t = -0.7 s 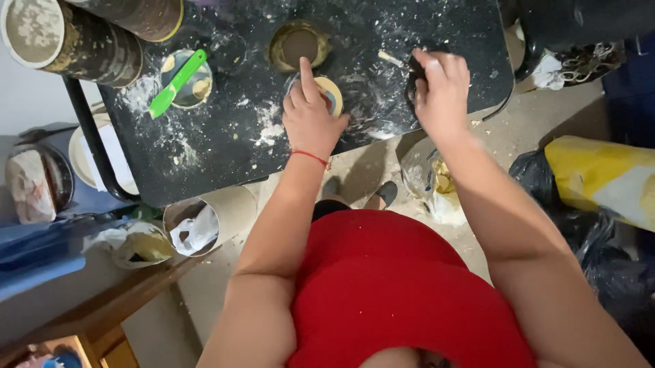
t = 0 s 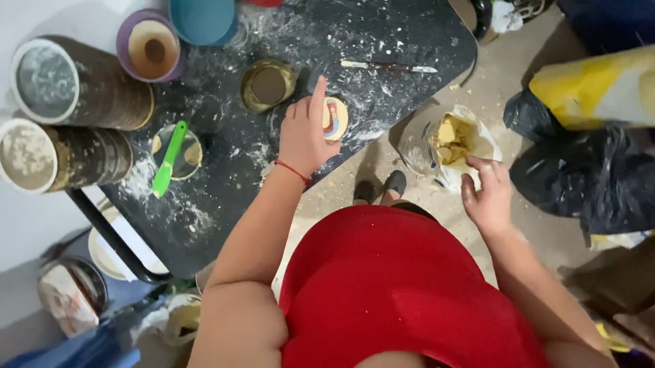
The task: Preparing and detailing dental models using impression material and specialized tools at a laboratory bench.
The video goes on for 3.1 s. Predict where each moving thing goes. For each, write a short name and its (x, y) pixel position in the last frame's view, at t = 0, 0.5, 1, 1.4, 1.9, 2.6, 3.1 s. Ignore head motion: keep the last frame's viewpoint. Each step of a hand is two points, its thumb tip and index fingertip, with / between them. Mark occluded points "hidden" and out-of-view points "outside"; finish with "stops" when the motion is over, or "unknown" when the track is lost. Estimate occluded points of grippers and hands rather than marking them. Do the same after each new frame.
dental flask with yellow plaster and pink-blue model: (327, 119) (379, 128) (584, 127) outside outside outside outside
left hand: (337, 143)/(320, 79) (372, 153)/(392, 88) (551, 146)/(635, 90) outside outside outside outside
right hand: (467, 174)/(467, 159) (527, 218)/(536, 204) outside outside outside outside outside

